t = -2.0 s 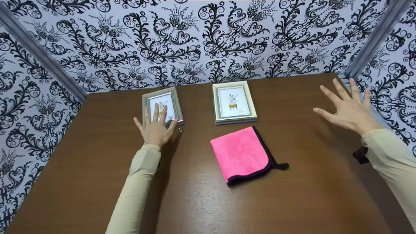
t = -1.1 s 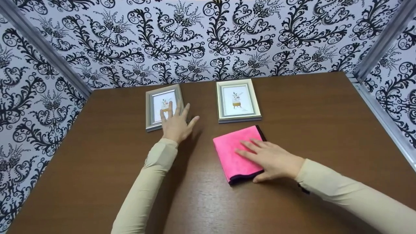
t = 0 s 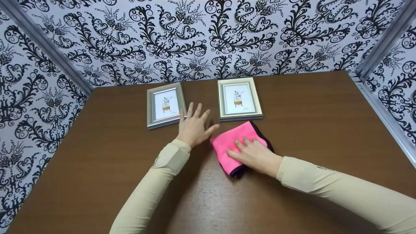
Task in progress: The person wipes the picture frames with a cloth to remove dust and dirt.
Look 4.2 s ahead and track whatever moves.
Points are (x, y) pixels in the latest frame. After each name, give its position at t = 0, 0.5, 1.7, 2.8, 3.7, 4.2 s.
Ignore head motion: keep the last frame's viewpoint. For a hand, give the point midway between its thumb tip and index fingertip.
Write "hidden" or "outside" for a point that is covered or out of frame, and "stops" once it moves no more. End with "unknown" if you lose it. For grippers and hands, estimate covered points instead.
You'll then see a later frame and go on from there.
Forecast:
pink cloth with black trim: (240, 147) (240, 147) (275, 108) (255, 95) (244, 106) (234, 107)
cream-gold picture frame: (239, 99) (239, 99) (237, 108) (253, 137) stops
left hand: (215, 119) (226, 122) (227, 130) (242, 162) stops
right hand: (239, 156) (238, 149) (288, 105) (261, 96) (245, 114) (238, 114)

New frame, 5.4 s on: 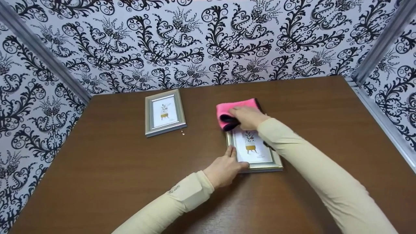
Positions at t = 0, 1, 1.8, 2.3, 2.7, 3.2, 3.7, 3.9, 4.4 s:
pink cloth with black trim: (237, 112) (262, 111) (243, 119) (260, 120) (235, 119) (248, 120) (271, 114) (270, 116) (277, 135)
right hand: (238, 121) (263, 121) (249, 131) (259, 130) (241, 132) (250, 129) (272, 125) (268, 119) (277, 139)

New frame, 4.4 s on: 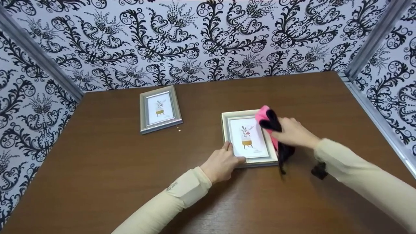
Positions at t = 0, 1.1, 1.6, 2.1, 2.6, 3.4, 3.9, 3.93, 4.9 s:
pink cloth with black trim: (273, 130) (269, 116) (269, 120) (279, 146) (276, 147) (265, 116) (267, 126) (267, 128) (265, 119)
right hand: (273, 134) (268, 120) (269, 125) (278, 150) (280, 157) (269, 122) (275, 137) (275, 140) (271, 128)

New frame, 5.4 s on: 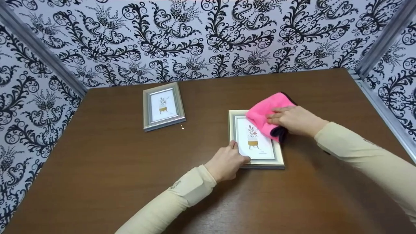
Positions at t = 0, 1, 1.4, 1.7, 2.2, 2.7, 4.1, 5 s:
pink cloth with black trim: (271, 115) (274, 130) (271, 117) (254, 117) (245, 118) (265, 118) (258, 126) (270, 135)
left hand: (241, 167) (239, 165) (239, 165) (239, 164) (240, 164) (239, 166) (239, 165) (232, 142)
right hand: (275, 124) (274, 140) (264, 130) (250, 130) (245, 129) (260, 128) (258, 139) (263, 146)

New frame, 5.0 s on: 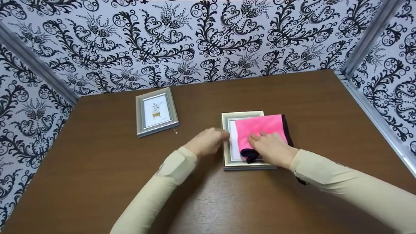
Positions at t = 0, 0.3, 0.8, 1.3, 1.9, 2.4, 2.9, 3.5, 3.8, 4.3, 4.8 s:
pink cloth with black trim: (262, 136) (260, 135) (252, 137) (267, 137) (251, 145) (250, 145) (250, 145) (270, 143) (265, 148) (243, 154) (277, 151)
left hand: (226, 145) (227, 139) (225, 139) (225, 138) (225, 138) (226, 124) (230, 117) stops
right hand: (256, 147) (253, 147) (246, 150) (258, 145) (244, 155) (245, 158) (244, 156) (260, 152) (255, 158) (243, 164) (270, 160)

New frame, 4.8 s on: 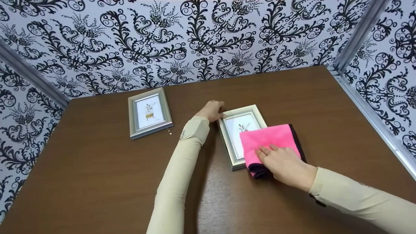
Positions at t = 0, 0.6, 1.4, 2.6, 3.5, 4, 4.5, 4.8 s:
pink cloth with black trim: (271, 149) (269, 148) (265, 147) (241, 179) (275, 168) (244, 176) (286, 162) (291, 150)
left hand: (225, 116) (230, 136) (230, 138) (230, 138) (232, 139) (232, 139) (232, 138) (240, 152)
right hand: (264, 158) (264, 158) (267, 158) (245, 190) (278, 178) (250, 185) (294, 169) (302, 153)

